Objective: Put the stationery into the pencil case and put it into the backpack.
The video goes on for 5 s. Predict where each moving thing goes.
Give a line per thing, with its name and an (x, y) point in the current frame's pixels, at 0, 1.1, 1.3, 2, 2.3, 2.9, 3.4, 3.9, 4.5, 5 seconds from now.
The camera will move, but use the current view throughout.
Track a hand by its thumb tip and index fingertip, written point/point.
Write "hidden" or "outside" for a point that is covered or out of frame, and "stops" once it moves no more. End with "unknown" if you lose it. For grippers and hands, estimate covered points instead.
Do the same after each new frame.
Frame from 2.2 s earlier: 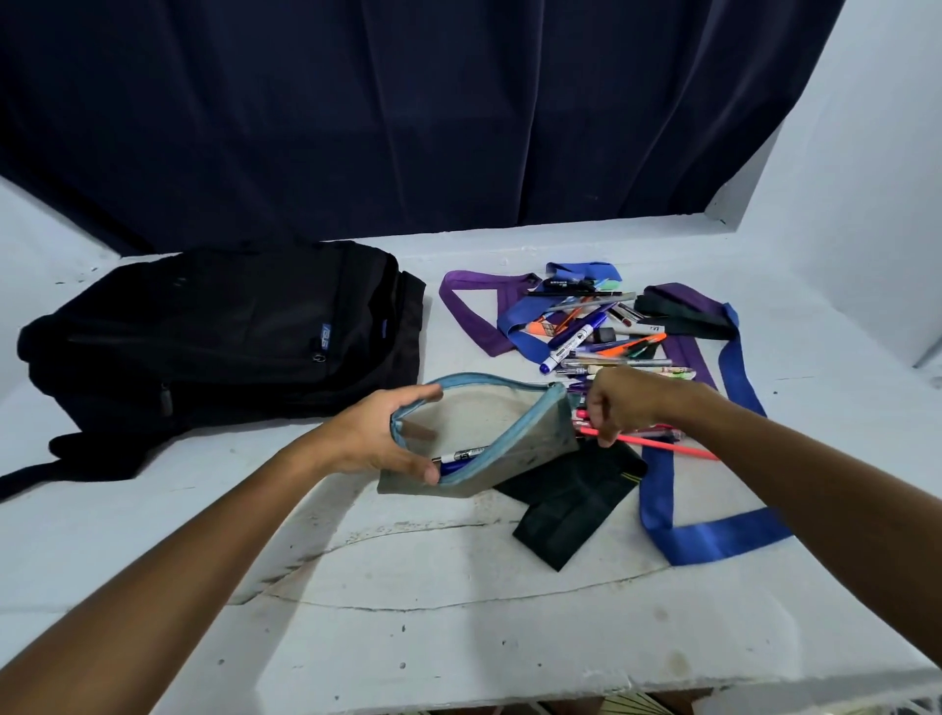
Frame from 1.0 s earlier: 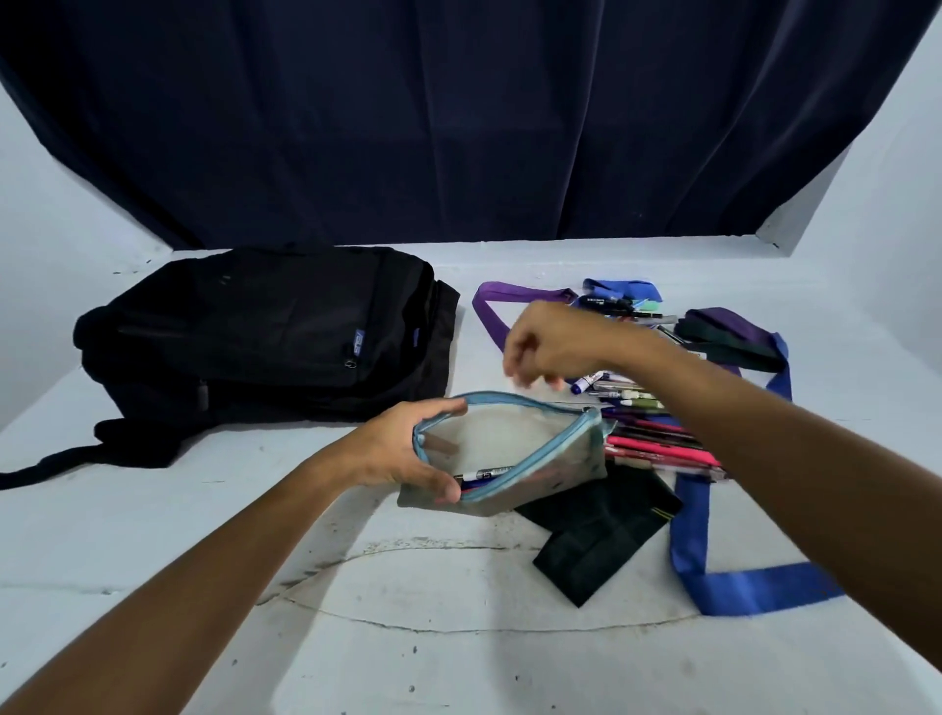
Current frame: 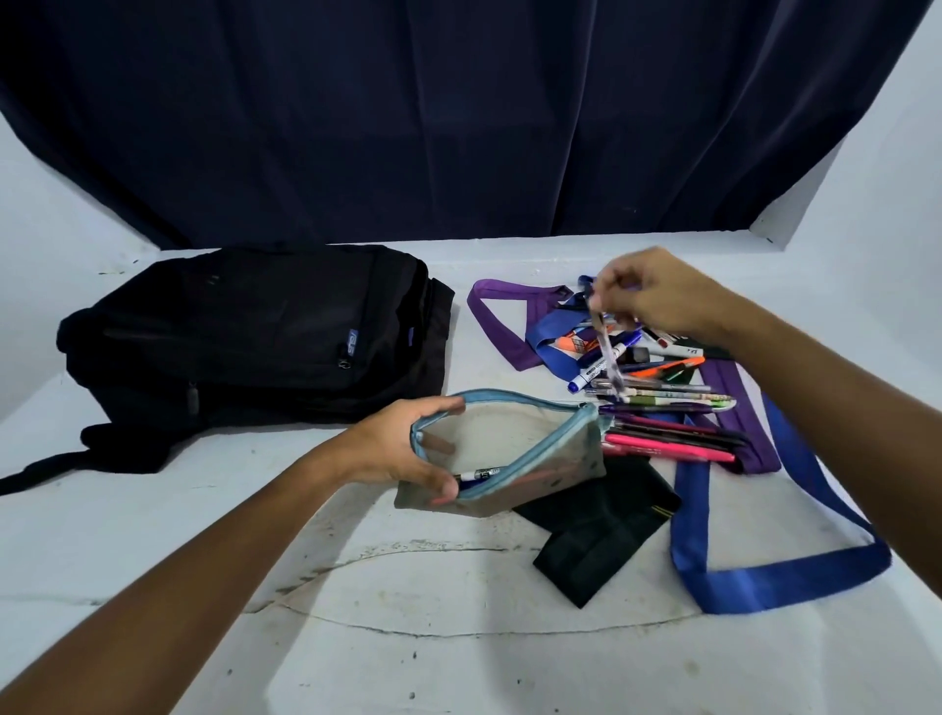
clear ballpoint pen: (608, 354) (489, 471) (490, 473) (486, 476) (485, 475) (486, 477) (487, 476) hidden hidden hidden
pink capped pen: (655, 453) (651, 450) (660, 454) (503, 387) hidden hidden hidden hidden hidden hidden
neon pink pen: (670, 447) (670, 447) (670, 447) (670, 447) (670, 447) (663, 450) (537, 320) (498, 463) (510, 463) (510, 461)
black pen: (676, 436) (676, 436) (676, 436) (676, 436) (676, 436) (676, 436) (676, 436) hidden hidden (559, 314)
left hand: (461, 506)/(467, 403) (465, 501)/(469, 406) (466, 502)/(468, 406) (469, 508)/(470, 408) (466, 507)/(468, 408) (469, 507)/(469, 407) (470, 507)/(470, 406) (470, 506)/(473, 412) (487, 498)/(481, 406) (486, 499)/(478, 406)
right hand: (596, 305)/(600, 313) (617, 462)/(614, 444) (605, 463)/(601, 436) (477, 361)/(479, 357) (490, 401)/(486, 399) (635, 450)/(630, 443) (539, 287)/(541, 289) (490, 407)/(476, 407) (619, 437)/(615, 425) (551, 268)/(556, 271)

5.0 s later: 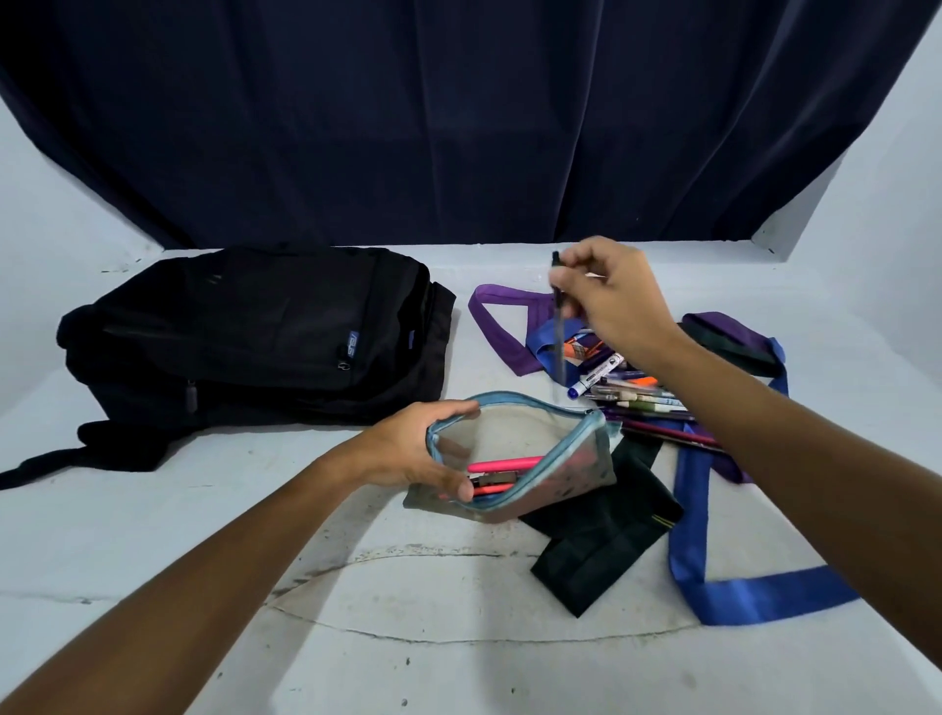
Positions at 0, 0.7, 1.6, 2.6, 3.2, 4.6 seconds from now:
translucent pencil case with blue zipper: (514, 457) (515, 459) (515, 457) (539, 457) (542, 455) (546, 452)
neon pink pen: (508, 464) (506, 465) (508, 463) (533, 458) (539, 456) (552, 448)
dark slim pen: (665, 435) (665, 435) (551, 323) hidden hidden hidden
magenta pen: (670, 431) (670, 431) (670, 431) hidden (610, 321) (543, 463)
left hand: (483, 503)/(477, 409) (480, 504)/(479, 413) (483, 500)/(480, 407) (502, 503)/(506, 406) (507, 502)/(503, 407) (508, 493)/(512, 400)
right hand: (553, 273)/(558, 276) (614, 390)/(605, 404) (558, 265)/(553, 268) (650, 415)/(649, 423) (609, 319)/(608, 324) (615, 361)/(605, 377)

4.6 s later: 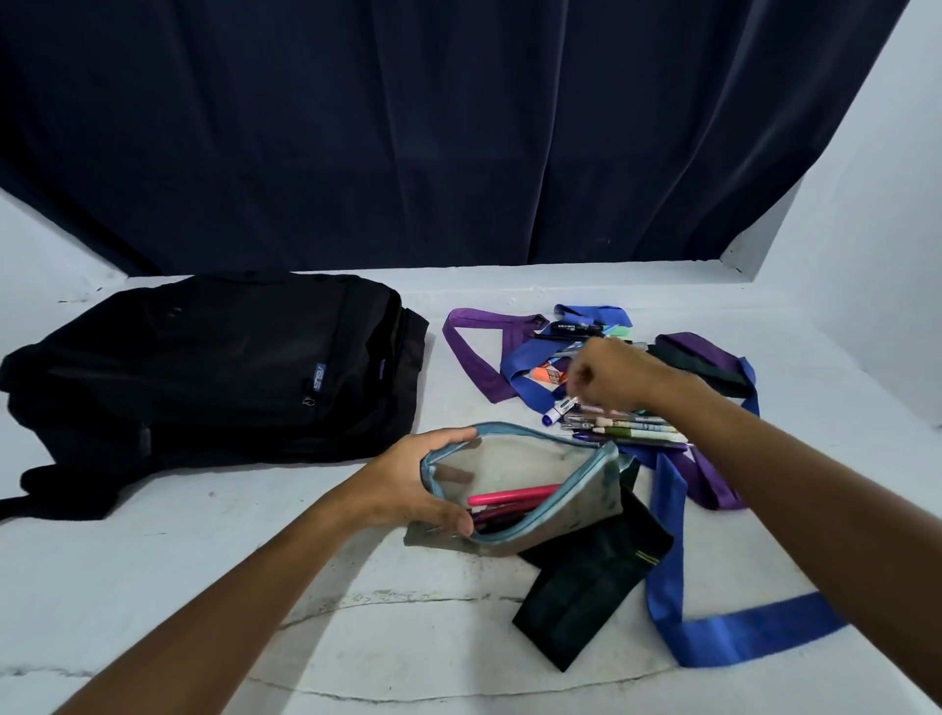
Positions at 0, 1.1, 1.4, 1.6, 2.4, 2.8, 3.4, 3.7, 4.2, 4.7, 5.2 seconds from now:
cream patterned pen: (630, 425) (522, 378) (507, 500) hidden hidden hidden hidden hidden hidden hidden hidden
dark purple pen: (630, 441) (630, 441) (630, 441) (630, 441) (620, 442) (615, 442) (514, 452) (507, 512) (511, 508) hidden hidden
green and white pen: (639, 433) (639, 433) (639, 433) (639, 433) (639, 433) (639, 433) (639, 433) (639, 433) (617, 431) (522, 445) (522, 499)
right hand: (588, 390)/(577, 407) (515, 336)/(512, 337) (496, 457)/(486, 456) (567, 368)/(551, 375) (618, 442)/(616, 434) (619, 428)/(614, 422) (521, 451)/(516, 453) (582, 379)/(572, 390) (623, 426)/(620, 433) (496, 419)/(492, 418) (572, 362)/(559, 366)

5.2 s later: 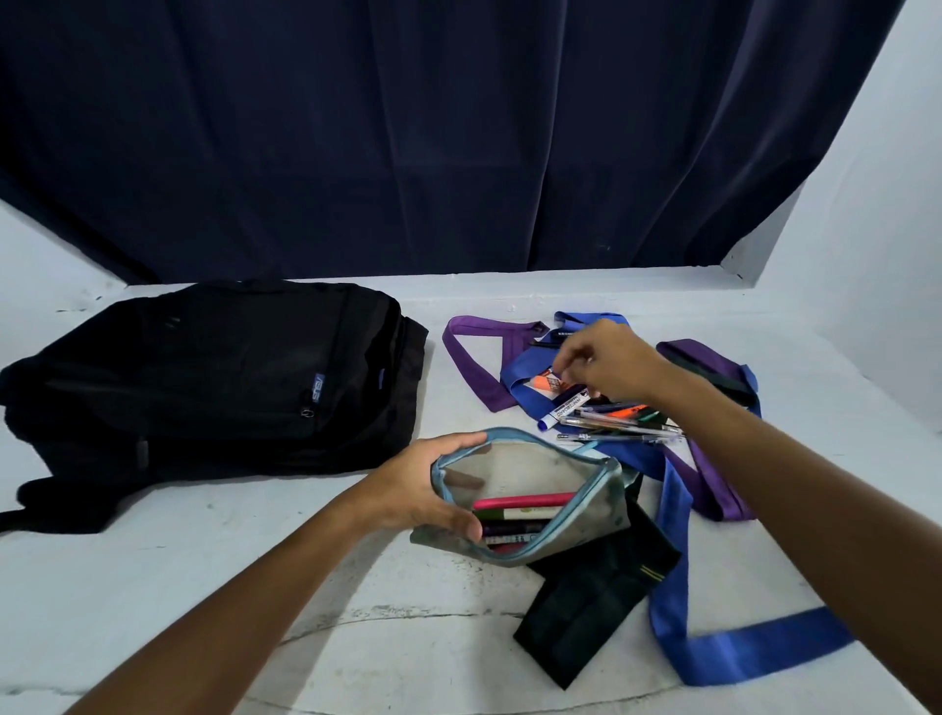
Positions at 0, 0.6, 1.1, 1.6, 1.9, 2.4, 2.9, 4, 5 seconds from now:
clear pen with purple tip: (618, 436) (593, 436) (516, 432) (528, 502) (527, 499) (524, 498) hidden hidden hidden
clear silver pen: (626, 425) (626, 425) (626, 425) (626, 425) (590, 426) (582, 383) (497, 481) hidden hidden
clear pen with dark tip: hidden hidden hidden hidden hidden (633, 424) hidden (582, 384) (518, 499)
right hand: (572, 372)/(558, 376) (606, 427)/(602, 443) (499, 417)/(497, 419) (591, 392)/(576, 396) (599, 429)/(595, 423) (574, 369)/(569, 377) (505, 458)/(501, 482) (569, 368)/(570, 372) (600, 440)/(591, 436)

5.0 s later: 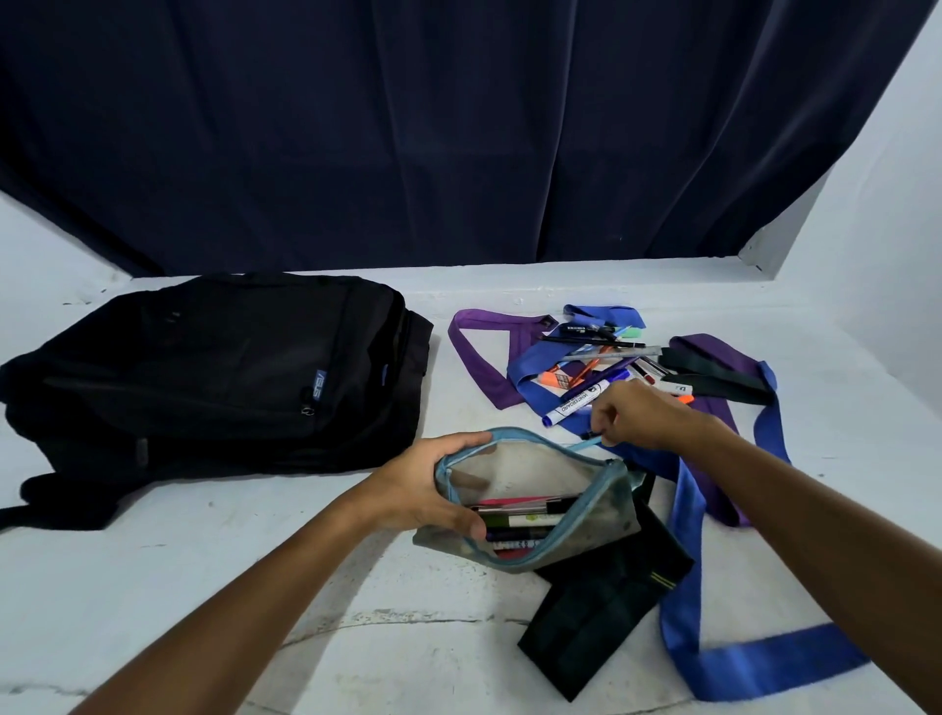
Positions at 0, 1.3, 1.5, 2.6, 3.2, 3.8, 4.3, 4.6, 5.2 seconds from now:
green pen with light blue cap: (599, 439) (517, 453) (514, 494) (527, 493) (526, 493) (527, 490) (530, 493) stops
clear pen with black cap: hidden hidden hidden (530, 350) (521, 517) (518, 507) hidden hidden hidden
orange highlighter pen: (633, 416) (633, 416) (633, 416) (633, 416) (633, 416) (596, 399) (538, 484) (539, 506) (547, 503)
blue and white marker: (581, 400) (581, 400) (581, 400) (581, 400) (581, 400) (581, 400) (581, 400) (581, 400) (577, 362)
right hand: (610, 440)/(600, 437) (507, 440)/(503, 451) (511, 477)/(509, 484) (528, 313)/(522, 320) (540, 400)/(531, 404) (602, 398)/(602, 404) (512, 461)/(508, 487) (563, 377)/(548, 380) (562, 369)/(559, 365)

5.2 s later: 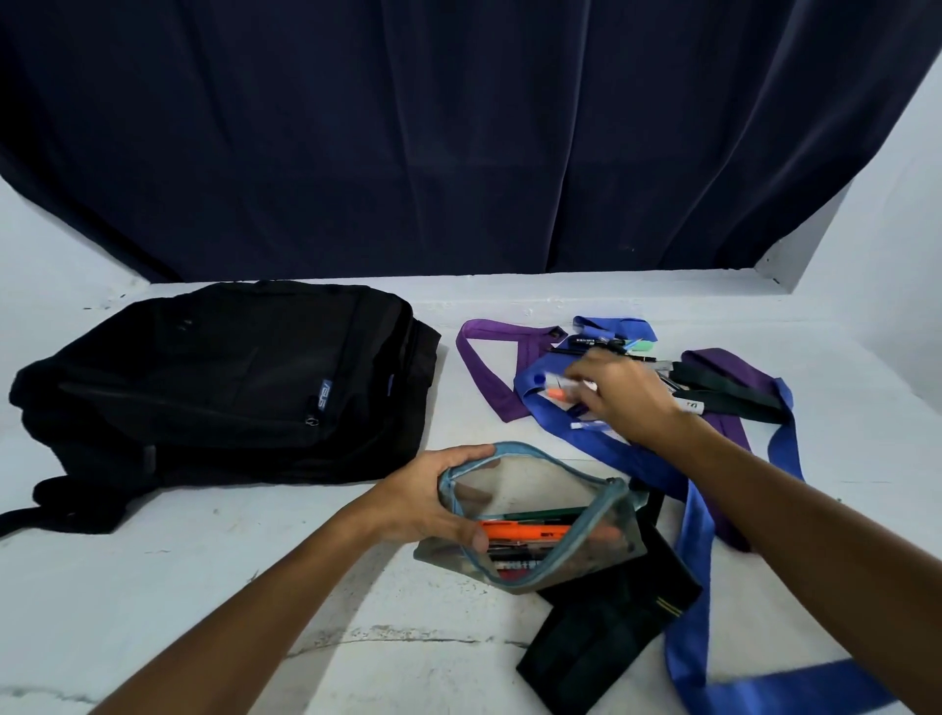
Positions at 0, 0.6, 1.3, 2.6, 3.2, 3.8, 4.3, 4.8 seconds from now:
translucent pencil case with blue zipper: (533, 519) (531, 526) (532, 517) (532, 517) (529, 524) (540, 521) (690, 501) (703, 485)
orange highlighter pen: (543, 532) (543, 540) (549, 525) (540, 522) (540, 532) (557, 559) (786, 501) (845, 451)
blue and white marker: (577, 386) (529, 519) (538, 500) (524, 495) (525, 506) (544, 537) (845, 459) (888, 401)
light blue pen: (593, 425) (593, 425) (592, 424) (523, 507) (525, 518) (539, 550) (787, 483) (874, 420)
small black and gray eraser: (632, 410) (632, 410) hidden (628, 406) (499, 487) (507, 499) (657, 475) (671, 461)
left hand: (497, 548)/(495, 456) (497, 552)/(494, 460) (497, 543)/(496, 457) (488, 541)/(495, 455) (493, 544)/(501, 469) (494, 554)/(502, 453) (660, 522)/(648, 429) (683, 494)/(663, 429)
right hand: (570, 384)/(566, 379) (516, 503)/(513, 490) (599, 417)/(595, 421) (635, 419)/(619, 411) (495, 486)/(495, 468) (570, 505)/(565, 482) (735, 485)/(717, 469) (645, 386)/(626, 381)

